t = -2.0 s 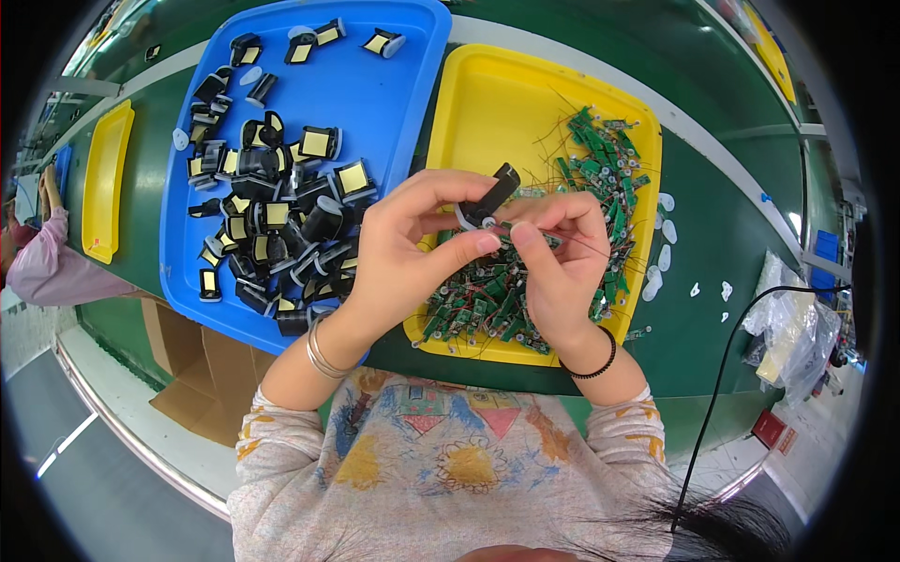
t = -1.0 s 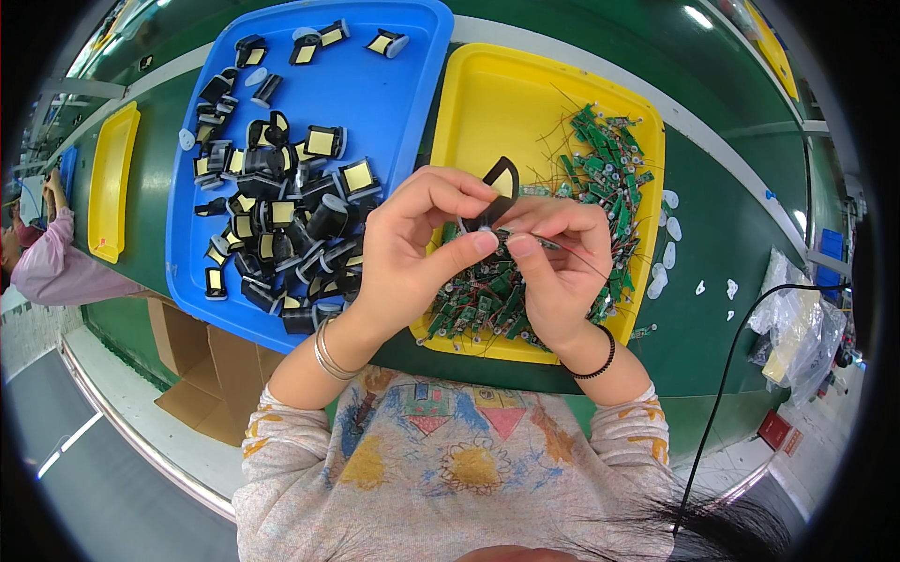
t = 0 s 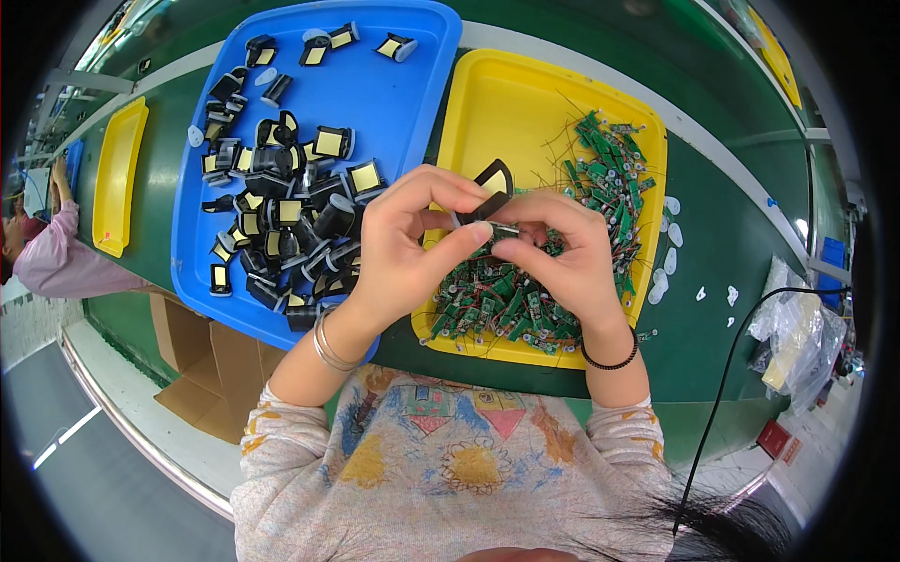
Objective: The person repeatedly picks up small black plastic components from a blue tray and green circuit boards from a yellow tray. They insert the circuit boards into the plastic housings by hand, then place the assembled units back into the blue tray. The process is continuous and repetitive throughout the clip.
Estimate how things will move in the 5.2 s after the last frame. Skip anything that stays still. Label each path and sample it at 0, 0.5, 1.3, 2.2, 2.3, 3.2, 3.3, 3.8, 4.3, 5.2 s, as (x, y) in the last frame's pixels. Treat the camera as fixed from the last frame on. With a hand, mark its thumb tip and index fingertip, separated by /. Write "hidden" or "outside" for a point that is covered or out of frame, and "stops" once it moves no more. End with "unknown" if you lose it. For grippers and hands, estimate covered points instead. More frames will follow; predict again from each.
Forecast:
black plastic housing with grey cap: (488, 194) (478, 200) (500, 213) (496, 214) (497, 215) (486, 217) (485, 218) (463, 207) (537, 13) (501, 4)
green circuit board with wires: (505, 230) (521, 219) (527, 222) (519, 225) (518, 226) (488, 239) (488, 239) (478, 227) (551, 19) (512, 6)
left hand: (483, 232)/(476, 207) (478, 222)/(480, 172) (501, 224)/(505, 166) (490, 231)/(494, 174) (487, 232)/(498, 172) (465, 235)/(498, 181) (465, 236)/(501, 182) (481, 231)/(490, 177) (396, 159)/(375, 121) (347, 143)/(338, 135)
right hand: (501, 252)/(503, 218) (517, 232)/(515, 211) (529, 221)/(529, 206) (519, 225)/(514, 220) (518, 228)/(510, 225) (490, 248)/(504, 245) (491, 251)/(505, 246) (491, 238)/(497, 231) (558, 32)/(556, 24) (545, 200)/(548, 188)

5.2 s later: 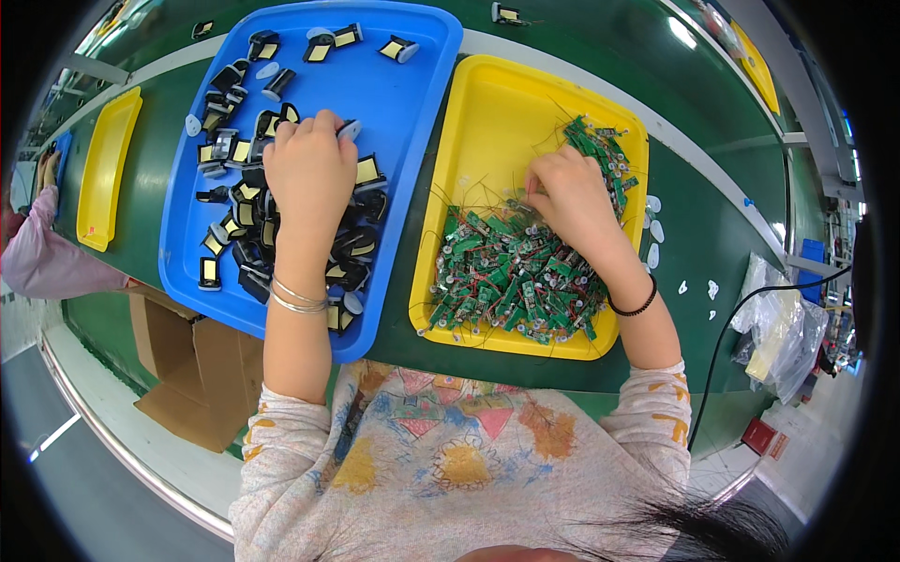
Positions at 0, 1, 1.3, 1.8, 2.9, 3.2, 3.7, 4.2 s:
black plastic housing with grey cap: (335, 133) (528, 194) (528, 196) (528, 209) (519, 210) (520, 211) (508, 211) (517, 204)
green circuit board with wires: hidden (543, 243) (544, 251) (528, 257) (526, 248) (523, 249) (518, 253) (526, 237)
left hand: (349, 138)/(340, 130) (511, 237)/(516, 202) (512, 236)/(516, 204) (521, 255)/(513, 218) (515, 264)/(500, 228) (518, 267)/(499, 231) (503, 254)/(487, 233) (507, 256)/(499, 216)
right hand: (535, 198)/(539, 187) (520, 231)/(534, 229) (522, 229)/(537, 232) (508, 240)/(531, 241) (511, 246)/(521, 235) (509, 250)/(516, 236) (504, 253)/(518, 221) (514, 235)/(527, 223)

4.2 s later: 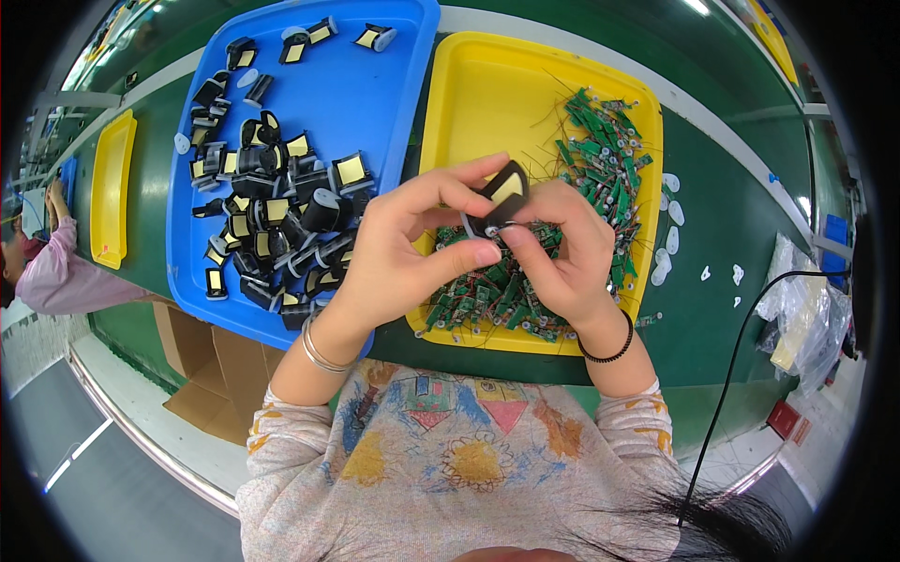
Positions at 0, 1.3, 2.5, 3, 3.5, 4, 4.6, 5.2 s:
black plastic housing with grey cap: (498, 201) (495, 199) (500, 222) (483, 219) (480, 209) (482, 206) (491, 213) (483, 206)
green circuit board with wires: (517, 233) (518, 239) (518, 259) (505, 261) (505, 241) (501, 241) (510, 253) (501, 230)
left hand: (495, 257)/(483, 214) (502, 253)/(464, 223) (505, 293)/(473, 248) (494, 283)/(463, 239) (494, 267)/(470, 222) (496, 261)/(473, 221) (486, 262)/(474, 232) (495, 254)/(484, 189)
right hand: (505, 231)/(517, 219) (494, 242)/(515, 229) (498, 262)/(514, 251) (495, 253)/(509, 246) (511, 240)/(520, 236) (508, 244)/(514, 234) (504, 257)/(512, 233) (501, 244)/(510, 217)

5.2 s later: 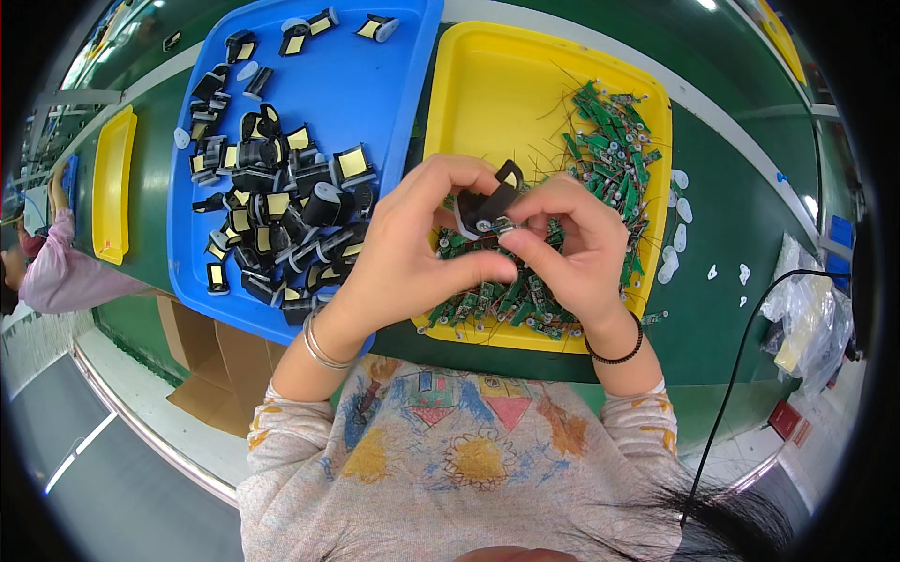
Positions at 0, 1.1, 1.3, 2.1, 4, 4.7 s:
black plastic housing with grey cap: (488, 201) (492, 208) (490, 205) (493, 207) (460, 157) outside
green circuit board with wires: (506, 226) (519, 221) (515, 224) (512, 223) (481, 181) outside
black plastic housing with grey cap: (352, 164) (352, 164) (352, 164) (352, 164) (352, 164) (398, 158)
left hand: (500, 251)/(490, 183) (486, 212)/(493, 163) (480, 210)/(490, 161) (484, 224)/(486, 166) (447, 192)/(452, 133) (380, 159)/(361, 141)
right hand: (507, 241)/(516, 212) (522, 228)/(529, 214) (517, 232)/(528, 221) (512, 226)/(509, 231) (502, 200)/(504, 181) (526, 34)/(527, 19)

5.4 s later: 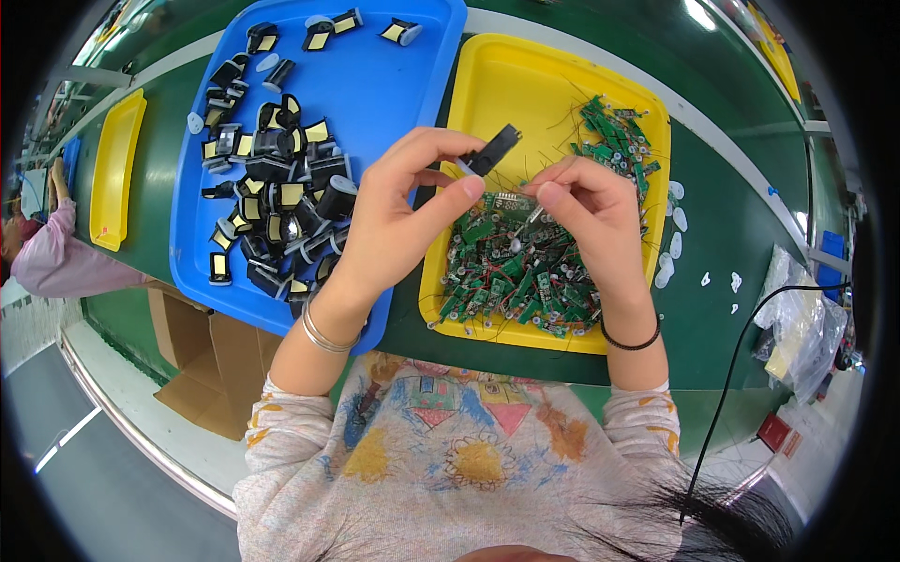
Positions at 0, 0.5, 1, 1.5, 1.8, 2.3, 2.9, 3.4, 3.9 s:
black plastic housing with grey cap: (489, 152) (499, 166) (514, 181) (528, 193) (518, 187) (510, 182) (506, 192) stops
green circuit board with wires: (532, 218) (543, 209) (540, 191) (558, 210) (550, 215) (543, 213) (534, 231) (538, 212) (528, 223)
left hand: (469, 185)/(479, 150) (496, 205)/(495, 167) (510, 222)/(507, 183) (521, 237)/(520, 201) (521, 236)/(510, 202) (508, 232)/(494, 199) (508, 237)/(488, 218) (510, 235)/(493, 201) (502, 242)/(482, 207)
right hand: (532, 192)/(535, 193) (584, 182)/(583, 184) (559, 204)/(547, 177) (587, 211)/(578, 189) (576, 219)/(566, 202) (566, 220)/(560, 204) (556, 237)/(548, 218) (535, 229)/(537, 199) (532, 235)/(528, 213)

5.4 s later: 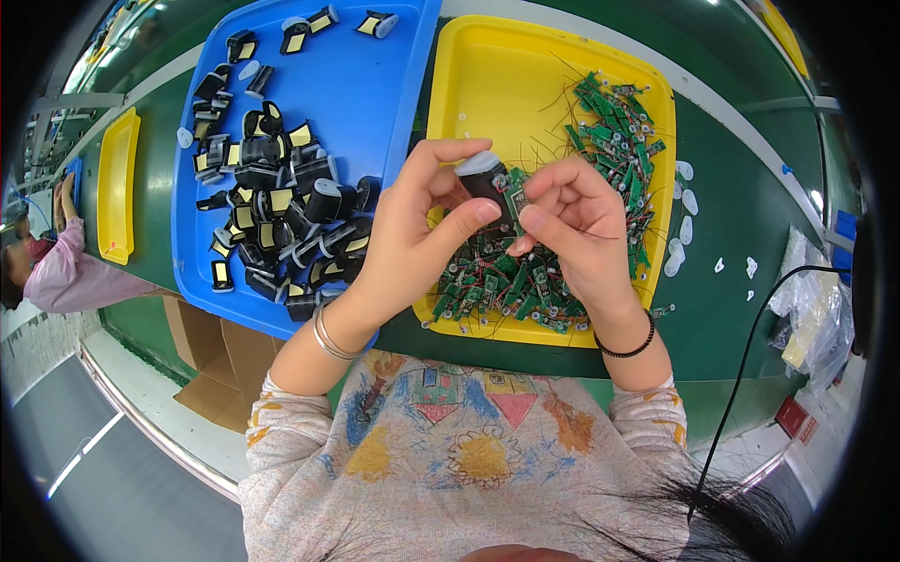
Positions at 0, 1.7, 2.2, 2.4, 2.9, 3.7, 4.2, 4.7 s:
black plastic housing with grey cap: (484, 183) (489, 186) (463, 182) (483, 199) (491, 211) outside outside outside
green circuit board with wires: (516, 201) (499, 210) (475, 212) (493, 223) (499, 228) outside outside outside
black plastic housing with grey cap: hidden hidden hidden hidden hidden hidden (293, 139) (346, 98)
left hand: (492, 207)/(480, 151) (499, 221)/(497, 146) (475, 215)/(478, 153) (487, 223)/(492, 175) (490, 215)/(502, 170) (314, 130)/(290, 117) (290, 151)/(286, 142) (348, 120)/(325, 93)
right hand: (527, 215)/(532, 194) (509, 228)/(514, 225) (590, 227)/(527, 187) (502, 244)/(500, 227) (505, 243)/(519, 235) outside (537, 32)/(541, 21) (501, 164)/(508, 149)

